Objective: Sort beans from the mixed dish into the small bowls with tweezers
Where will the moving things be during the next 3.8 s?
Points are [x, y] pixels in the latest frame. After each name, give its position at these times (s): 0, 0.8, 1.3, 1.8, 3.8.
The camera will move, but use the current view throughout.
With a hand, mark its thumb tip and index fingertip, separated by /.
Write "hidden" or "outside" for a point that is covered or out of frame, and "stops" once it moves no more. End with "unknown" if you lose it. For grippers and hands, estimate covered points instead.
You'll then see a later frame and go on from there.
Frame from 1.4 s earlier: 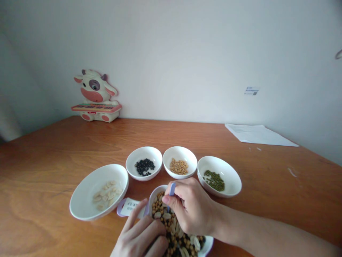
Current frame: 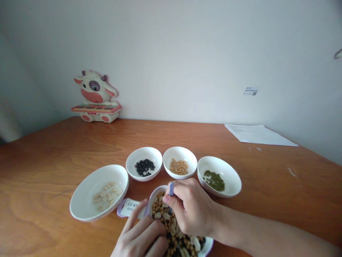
light purple tweezers: [171, 193] [170, 195] [170, 194] [170, 194] [170, 161]
left hand: outside/[163, 250] [167, 246]/[162, 251] [167, 245]/[163, 250] [167, 245]/[163, 252] [169, 254]/[163, 250]
right hand: [166, 197]/[175, 208] [165, 200]/[174, 211] [165, 198]/[175, 212] [164, 199]/[173, 213] [163, 160]/[161, 168]

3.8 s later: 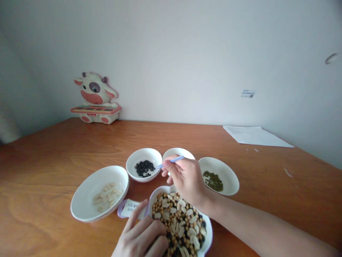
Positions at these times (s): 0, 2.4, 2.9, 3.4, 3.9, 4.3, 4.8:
light purple tweezers: [170, 162] [170, 198] stops
left hand: [169, 252]/[164, 250] [165, 241]/[162, 253] [165, 241]/[161, 251] [164, 239]/[161, 252] [165, 243]/[161, 253] [163, 237]/[162, 249] [163, 235]/[162, 249]
right hand: [164, 161]/[161, 168] [167, 203]/[178, 213] [167, 205]/[176, 215] [166, 205]/[174, 215] [165, 205]/[174, 215] [166, 206]/[174, 215] [166, 208]/[174, 217]

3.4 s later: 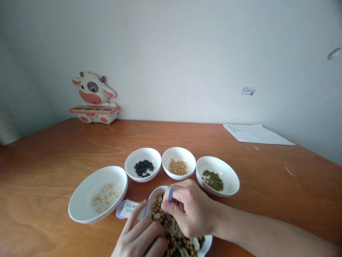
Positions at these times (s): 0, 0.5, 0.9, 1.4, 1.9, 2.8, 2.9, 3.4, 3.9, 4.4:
light purple tweezers: [169, 199] [169, 200] [169, 200] [170, 200] [170, 200] [173, 198] [173, 187] [163, 154] [179, 198] [178, 205]
right hand: [165, 206]/[173, 216] [164, 206]/[173, 215] [165, 207]/[173, 216] [165, 209]/[173, 218] [167, 210]/[176, 218] [167, 201]/[171, 213] [168, 186]/[170, 198] [159, 153]/[159, 162] [173, 203]/[174, 212] [169, 210]/[170, 219]

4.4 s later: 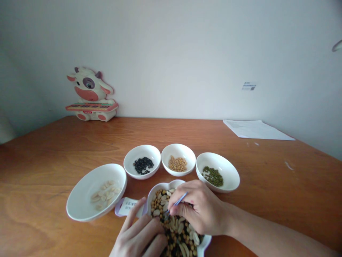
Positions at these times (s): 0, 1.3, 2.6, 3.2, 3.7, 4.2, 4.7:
light purple tweezers: [177, 202] [177, 201] [179, 169] [179, 184] [179, 199] [180, 199] [178, 203]
right hand: [169, 207]/[170, 216] [168, 208]/[169, 217] [174, 168]/[169, 173] [173, 186]/[170, 192] [173, 204]/[174, 214] [174, 204]/[177, 214] [177, 206]/[179, 212]

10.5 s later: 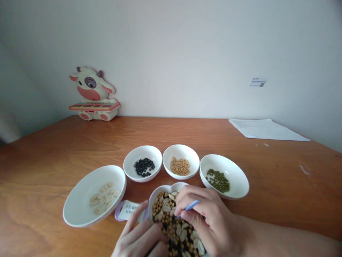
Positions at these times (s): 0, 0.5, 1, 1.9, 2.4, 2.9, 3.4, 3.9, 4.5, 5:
light purple tweezers: [189, 208] [185, 210] [187, 207] [171, 209] [173, 203] [172, 202] [175, 208] [173, 204] [177, 199] [175, 206]
right hand: [183, 213]/[177, 223] [180, 213]/[173, 224] [184, 206]/[178, 218] [168, 211]/[161, 217] [169, 206]/[164, 216] [171, 202]/[163, 213] [172, 206]/[160, 221] [170, 203]/[160, 213] [173, 198]/[160, 207] [173, 203]/[156, 212]

